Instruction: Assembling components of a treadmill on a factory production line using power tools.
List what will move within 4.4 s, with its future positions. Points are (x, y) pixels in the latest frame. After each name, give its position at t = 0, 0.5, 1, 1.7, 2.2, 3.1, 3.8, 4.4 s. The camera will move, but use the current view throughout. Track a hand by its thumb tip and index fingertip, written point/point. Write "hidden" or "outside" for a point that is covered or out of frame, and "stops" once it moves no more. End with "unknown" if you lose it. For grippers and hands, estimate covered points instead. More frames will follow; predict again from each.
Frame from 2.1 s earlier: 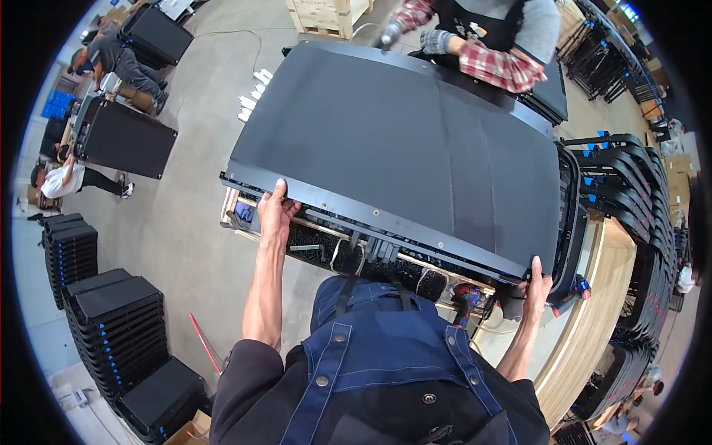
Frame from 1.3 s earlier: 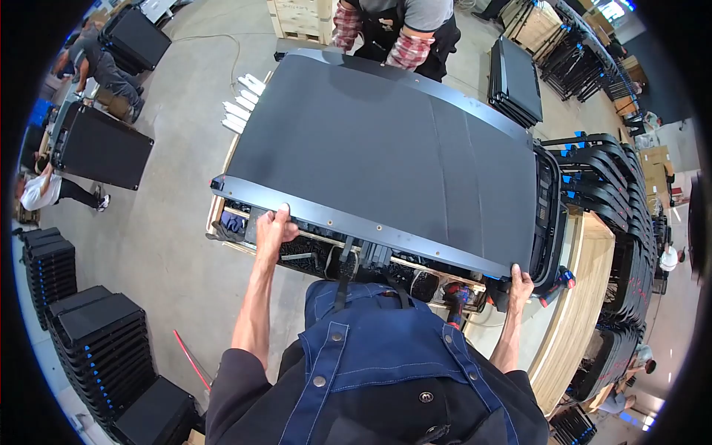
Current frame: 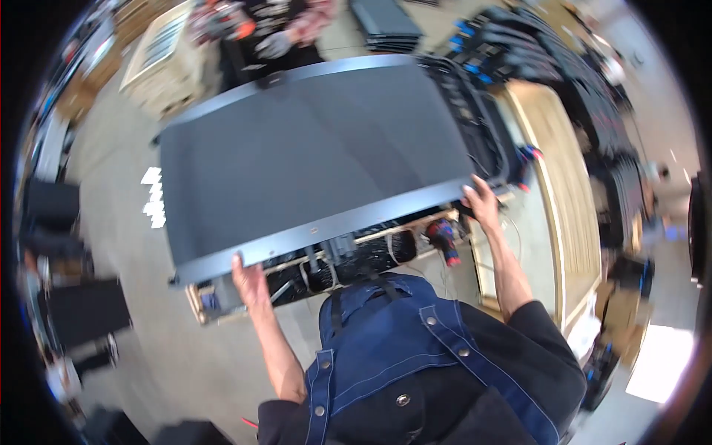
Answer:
black pneumatic screwdriver: hidden (499, 208) (499, 208) (499, 208) (496, 213) (514, 270) (439, 227) (413, 212)
small bolt: hidden hidden hidden hidden hidden hidden (379, 271) (357, 251)
left hand: (234, 257)/(237, 248) (220, 254)/(224, 246) (295, 281)/(303, 289) (356, 315)/(351, 320) (343, 317)/(340, 322) (281, 277)/(278, 281) (381, 276)/(378, 266) (358, 254)/(354, 249)
right hand: (463, 191)/(472, 175) (466, 197)/(468, 182) (511, 211)/(507, 210) (494, 226)/(496, 221) (491, 211)/(493, 213) (530, 252)/(524, 243) (443, 211)/(437, 186) (407, 203)/(405, 170)

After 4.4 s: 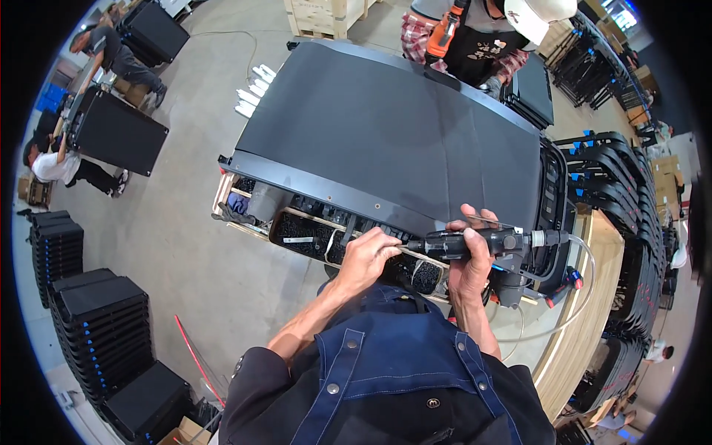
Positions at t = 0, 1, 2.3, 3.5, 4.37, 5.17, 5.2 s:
black pneumatic screwdriver: (469, 244) (405, 190) (400, 202) (400, 202) (399, 195) (390, 186) (391, 185)
small silver wrench: (297, 240) (297, 240) hidden (331, 317) (366, 262) (366, 245) (367, 244)
small bolt: (398, 246) (363, 202) hidden hidden hidden hidden hidden
left hand: (398, 249)/(397, 243) (337, 203)/(349, 214) (312, 246)/(315, 238) (315, 283)/(317, 274) (371, 221)/(376, 226) (388, 213)/(388, 208) (389, 213)/(389, 207)
right hand: (471, 232)/(483, 208) (375, 202)/(380, 176) (343, 264)/(347, 260) (329, 281)/(326, 276) (383, 204)/(395, 168) (379, 199)/(396, 171) (379, 200)/(396, 173)

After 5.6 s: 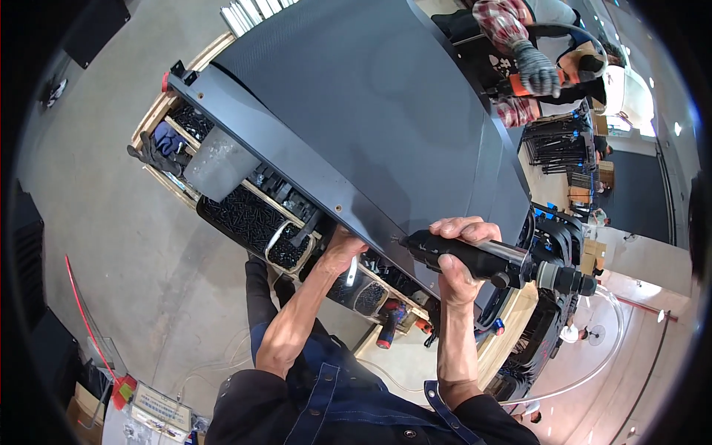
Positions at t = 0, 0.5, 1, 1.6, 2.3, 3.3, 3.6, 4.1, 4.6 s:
black pneumatic screwdriver: (473, 258) (474, 259) (475, 246) (489, 265) (500, 404) (431, 331) (441, 334) stops
small silver wrench: (353, 269) (353, 265) (275, 244) (229, 211) stops
left hand: (376, 231)/(372, 225) (370, 229)/(371, 229) (309, 228)/(306, 223) (354, 263)/(350, 228) (466, 398)/(470, 379) (365, 352)/(353, 342) (324, 315)/(315, 312) (314, 274)/(310, 260) (319, 276)/(314, 261)
right hand: (437, 264)/(468, 235) (434, 272)/(463, 219) (431, 229)/(459, 213) (464, 251)/(480, 229) (505, 410)/(503, 390) (424, 329)/(433, 326) (433, 352)/(434, 350) (384, 326)/(386, 325) (412, 331)/(414, 328)

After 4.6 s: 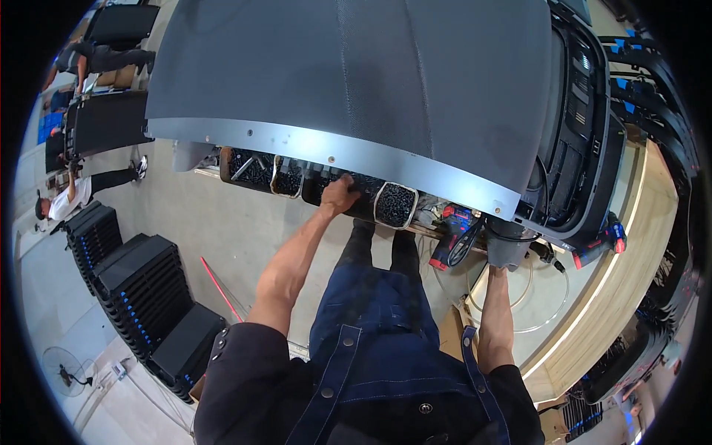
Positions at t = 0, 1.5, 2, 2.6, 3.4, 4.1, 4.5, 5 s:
orange pneumatic screwdriver: hidden (465, 377) (480, 351) (534, 340) (573, 308) (563, 228) (565, 215) (555, 284)
handful of small black screws: hidden (342, 209) (367, 254) (421, 261) (492, 228) (458, 252) (443, 245) (405, 238)
left hand: (356, 195)/(349, 182) (340, 200)/(352, 202) (367, 243)/(385, 248) (419, 251)/(431, 247) (492, 203)/(498, 213) (457, 248)/(467, 242) (443, 243)/(452, 233) (394, 230)/(410, 226)
right hand: (508, 249)/(513, 245) (473, 366)/(522, 338) (470, 347)/(515, 322) (527, 338)/(561, 315) (551, 289)/(594, 280) (515, 224)/(544, 200) (519, 225)/(543, 195) (541, 294)/(581, 248)

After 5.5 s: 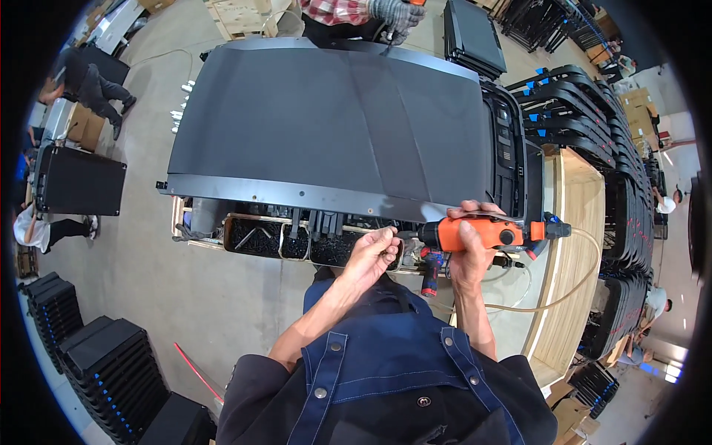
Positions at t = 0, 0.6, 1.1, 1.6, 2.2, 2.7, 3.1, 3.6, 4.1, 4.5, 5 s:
orange pneumatic screwdriver: (481, 234) (374, 198) (387, 189) (414, 211) (326, 202) (218, 171) (214, 170) (220, 168) (222, 176) (181, 176) (129, 173)
handful of small black screws: (394, 237) (374, 237) (350, 255) (332, 242) (294, 222) (273, 215) (269, 237) (255, 230) (234, 225) (213, 212) (194, 196)
left hand: (387, 230)/(394, 231) (368, 230)/(376, 234) (346, 240)/(357, 246) (322, 236)/(333, 234) (285, 212)/(297, 214) (265, 200)/(280, 207) (265, 226)/(277, 230) (249, 226)/(258, 223) (223, 218)/(235, 214) (205, 203)/(211, 211) (187, 187)/(194, 191)
right hand: (463, 225)/(483, 205) (358, 208)/(360, 182) (364, 203)/(374, 178) (407, 213)/(423, 178) (316, 203)/(343, 169) (226, 189)/(220, 160) (223, 190)/(216, 166) (224, 190)/(217, 163) (225, 181)/(237, 138) (185, 180)/(196, 147) (142, 187)/(135, 163)

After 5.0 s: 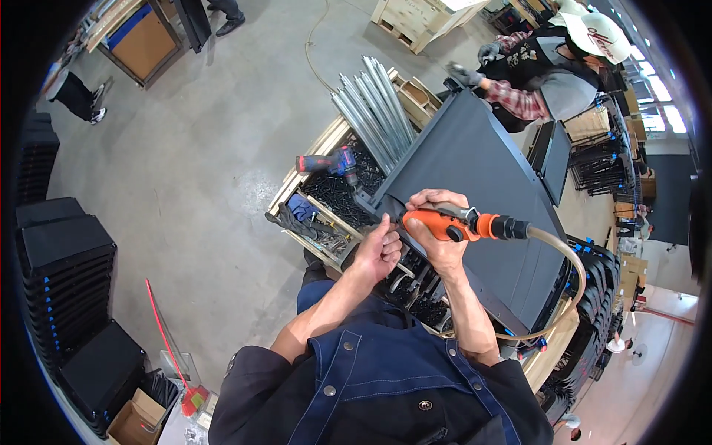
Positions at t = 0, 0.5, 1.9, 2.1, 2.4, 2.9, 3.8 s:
orange pneumatic screwdriver: (447, 224) (428, 211) (497, 358) (483, 350) (491, 344) stops
steel roller with black pulley: hidden hidden hidden hidden (490, 397) (490, 397) (459, 392)
left hand: (383, 213)/(393, 226) (384, 242)/(392, 259) (398, 292)/(395, 292) (398, 307)/(395, 308) (445, 348)/(438, 345) (515, 396)/(518, 393) (503, 393)/(505, 391)
right hand: (410, 223)/(432, 198) (394, 216)/(408, 191) (488, 352)/(492, 351) (474, 331)/(476, 331) (469, 350)/(471, 346) (498, 408)/(497, 406) (451, 391)/(446, 391)

